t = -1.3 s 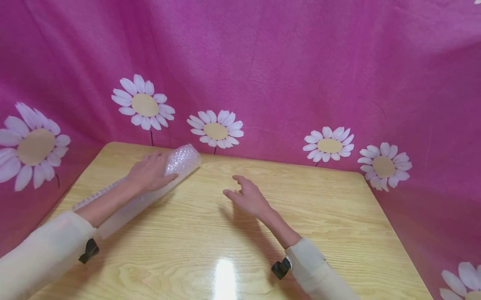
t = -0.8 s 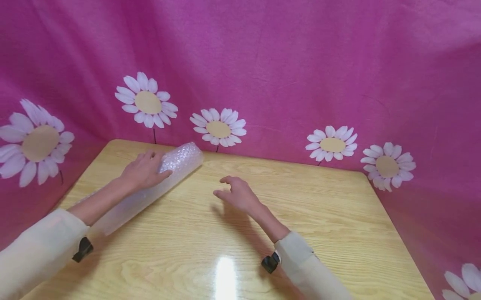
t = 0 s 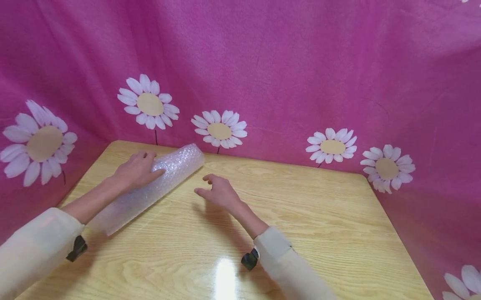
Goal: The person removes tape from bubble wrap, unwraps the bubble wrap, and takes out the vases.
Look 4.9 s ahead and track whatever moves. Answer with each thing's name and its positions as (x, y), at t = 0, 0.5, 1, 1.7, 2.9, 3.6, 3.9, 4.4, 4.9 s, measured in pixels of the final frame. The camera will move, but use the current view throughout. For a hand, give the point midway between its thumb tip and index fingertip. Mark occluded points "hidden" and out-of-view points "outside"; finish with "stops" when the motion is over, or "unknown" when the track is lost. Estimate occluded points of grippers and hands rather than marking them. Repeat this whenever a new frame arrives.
left hand: (166, 163) (162, 163) (162, 165) (162, 167) (157, 170) (157, 171) (153, 177) stops
right hand: (204, 183) (195, 181) (188, 178) (178, 181) (175, 177) (175, 176) stops

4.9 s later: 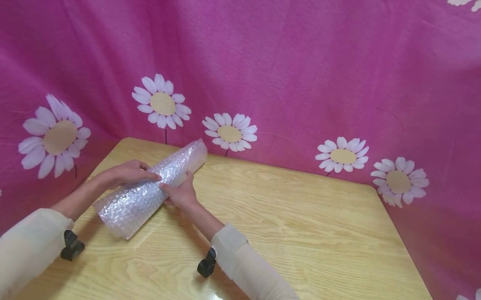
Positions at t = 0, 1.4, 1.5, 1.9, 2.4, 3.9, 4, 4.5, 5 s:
bubble-wrapped vase bundle: (159, 184) (177, 187) (180, 187) (187, 189) (198, 192) (222, 202) (225, 203) (236, 206) (245, 207)
left hand: (163, 177) (182, 179) (184, 179) (191, 182) (200, 185) (222, 194) (225, 195) (234, 198) (242, 200)
right hand: (180, 175) (198, 174) (201, 174) (208, 175) (216, 178) (239, 185) (242, 186) (251, 189) (259, 190)

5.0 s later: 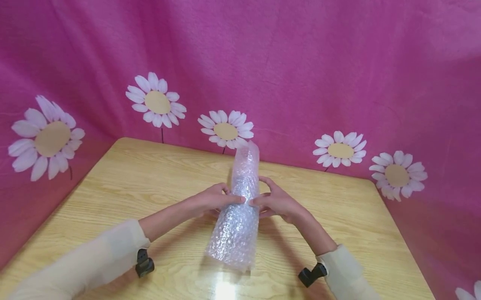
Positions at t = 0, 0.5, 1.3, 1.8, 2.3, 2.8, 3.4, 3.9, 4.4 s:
bubble-wrapped vase bundle: (243, 205) (250, 208) (257, 212) stops
left hand: (239, 197) (247, 200) (255, 204) (254, 205) (251, 200) (254, 196) (259, 209) stops
right hand: (256, 188) (263, 190) (270, 194) (270, 194) (269, 194) (269, 195) (271, 195) (272, 196) (271, 201)

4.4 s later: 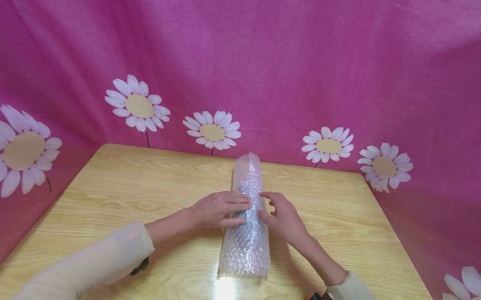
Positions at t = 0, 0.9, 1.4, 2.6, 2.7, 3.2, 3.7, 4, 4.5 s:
right hand: (261, 201) (256, 216) (256, 221) (257, 224) (257, 225) (257, 225) (257, 225) (257, 223) (261, 220)

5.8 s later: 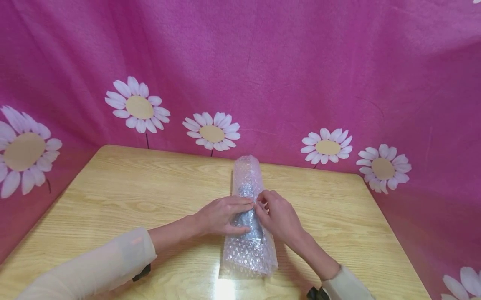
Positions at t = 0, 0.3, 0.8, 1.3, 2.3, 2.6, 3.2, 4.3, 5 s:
right hand: (259, 202) (260, 196) (258, 189) (259, 186) (259, 177) stops

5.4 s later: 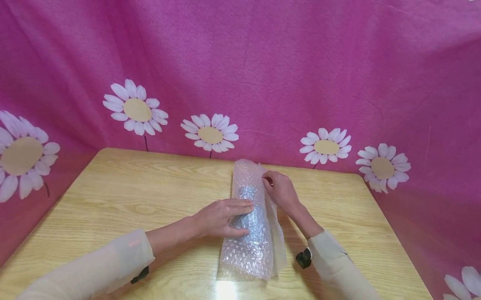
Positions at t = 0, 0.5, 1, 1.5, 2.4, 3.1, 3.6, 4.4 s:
right hand: (265, 178) (273, 181) (281, 185) (286, 189) (288, 187) (269, 198) (260, 209) (261, 211)

